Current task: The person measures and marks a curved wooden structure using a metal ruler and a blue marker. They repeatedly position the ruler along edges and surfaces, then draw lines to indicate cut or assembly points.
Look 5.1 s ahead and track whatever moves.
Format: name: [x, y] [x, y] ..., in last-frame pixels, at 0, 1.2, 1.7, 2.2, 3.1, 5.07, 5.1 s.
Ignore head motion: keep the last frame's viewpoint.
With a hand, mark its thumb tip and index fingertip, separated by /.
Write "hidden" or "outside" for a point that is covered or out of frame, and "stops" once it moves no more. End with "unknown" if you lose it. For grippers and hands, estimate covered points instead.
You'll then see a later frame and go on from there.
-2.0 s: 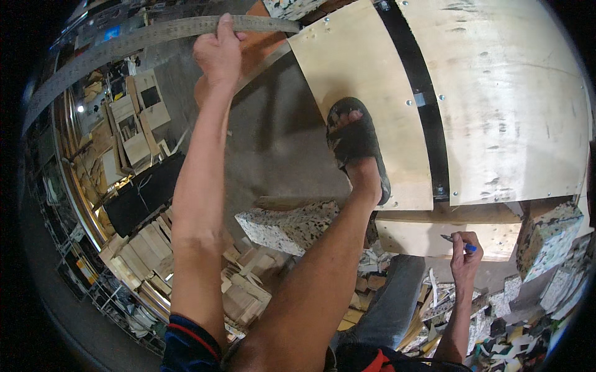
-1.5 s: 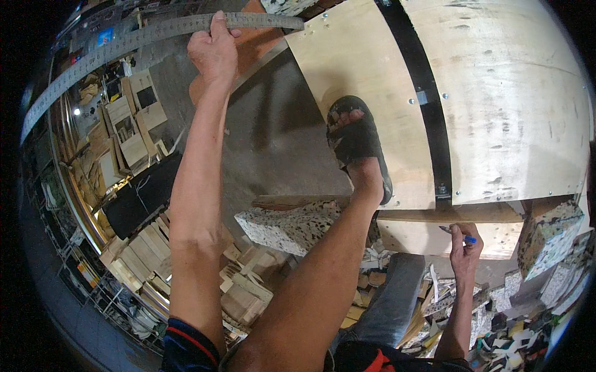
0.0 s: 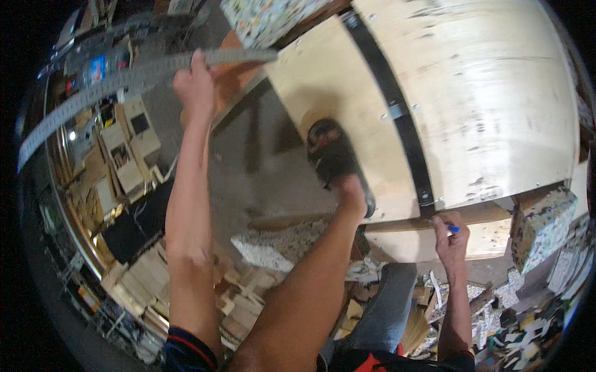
long metal ruler: [149, 72] hidden hidden hidden hidden [206, 343] [204, 340]
blue marker pen: [445, 226] [448, 200] [454, 200] [458, 199] [452, 306] [382, 291] [375, 292]
right hand: [437, 220]/[438, 220] [446, 193]/[444, 191] [450, 193]/[449, 191] [454, 192]/[453, 189] [450, 303]/[448, 303] [380, 294]/[391, 293] [370, 296]/[381, 294]

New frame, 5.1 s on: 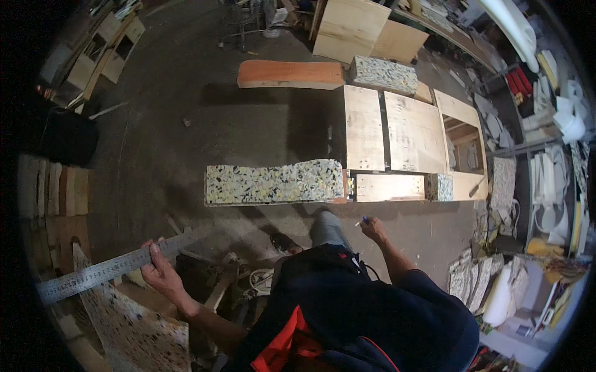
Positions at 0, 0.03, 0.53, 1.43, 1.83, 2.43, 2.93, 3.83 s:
long metal ruler: [121, 265] [120, 255] [93, 182] [223, 30] [269, 6] outside [361, 14] [429, 43]
blue marker pen: [362, 221] [361, 218] [335, 213] [278, 146] [257, 122] [236, 72] [269, 55] [318, 48]
left hand: [153, 248]/[154, 241] [148, 239]/[149, 233] [103, 171]/[106, 167] [127, 80]/[125, 84] [177, 47]/[170, 49] outside [321, 1]/[317, 1] [399, 27]/[398, 25]
right hand: [363, 222]/[368, 224] [359, 220]/[363, 223] [326, 215]/[331, 219] [225, 207]/[232, 214] [251, 123]/[256, 129] [242, 68]/[235, 73] [275, 52]/[273, 54] [325, 48]/[322, 51]

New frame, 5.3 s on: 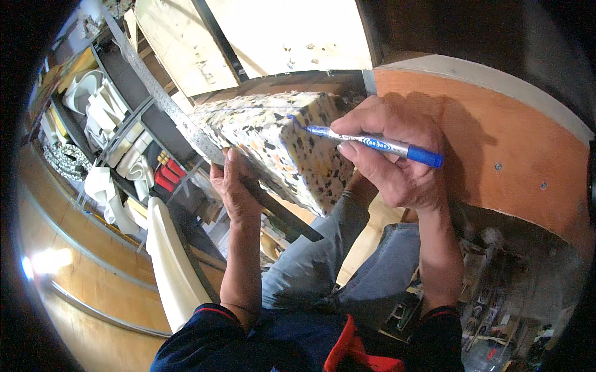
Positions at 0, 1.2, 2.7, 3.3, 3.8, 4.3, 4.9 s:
long metal ruler: [191, 132] [185, 123] [190, 123] [201, 135] [204, 155] [297, 178] [292, 173]
blue marker pen: [372, 143] [363, 144] [392, 139] [434, 134] [430, 155] hidden hidden
left hand: [228, 149]/[232, 159] [233, 149]/[237, 158] [233, 146]/[236, 148] [227, 145]/[236, 145] [215, 165]/[222, 150] [209, 189]/[207, 161] [204, 178]/[202, 154]
right hand: [348, 145]/[340, 128] [337, 151]/[334, 128] [365, 146]/[356, 131] [412, 141]/[410, 130] [412, 170]/[409, 158] [261, 193]/[238, 153] [256, 184]/[238, 156]

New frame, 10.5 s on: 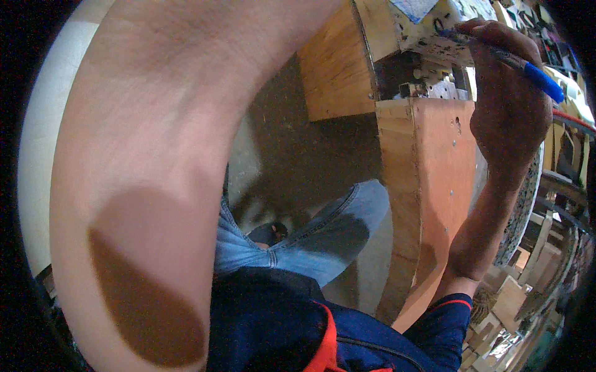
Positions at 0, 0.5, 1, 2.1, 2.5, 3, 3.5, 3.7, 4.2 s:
long metal ruler: hidden [416, 27] outside [305, 15] [324, 11] [372, 16] [375, 14] [378, 13] [344, 14]
blue marker pen: [503, 58] [544, 160] [481, 154] [491, 78] [499, 78] hidden hidden hidden [516, 101]
right hand: [479, 50]/[475, 34] [520, 150]/[539, 122] [490, 145]/[500, 132] [488, 79]/[496, 68] [492, 77]/[503, 73] [490, 76]/[501, 73] [491, 69]/[502, 67] [492, 67]/[503, 63] [508, 98]/[515, 87]

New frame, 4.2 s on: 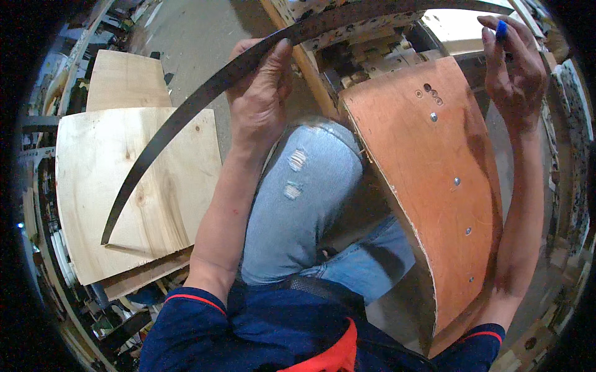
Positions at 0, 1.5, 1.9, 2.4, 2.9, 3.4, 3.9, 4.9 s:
long metal ruler: [251, 58] [271, 50] [268, 52] [271, 50] [284, 44] stops
blue marker pen: [501, 28] [423, 71] [386, 53] [393, 47] [463, 34] [485, 29] [488, 35] [468, 38]
right hand: [491, 30]/[489, 10] [419, 78]/[410, 46] [387, 66]/[369, 33] [394, 59]/[375, 25] [465, 43]/[452, 17] [491, 37]/[478, 17] [492, 42]/[484, 20] [465, 42]/[462, 17]

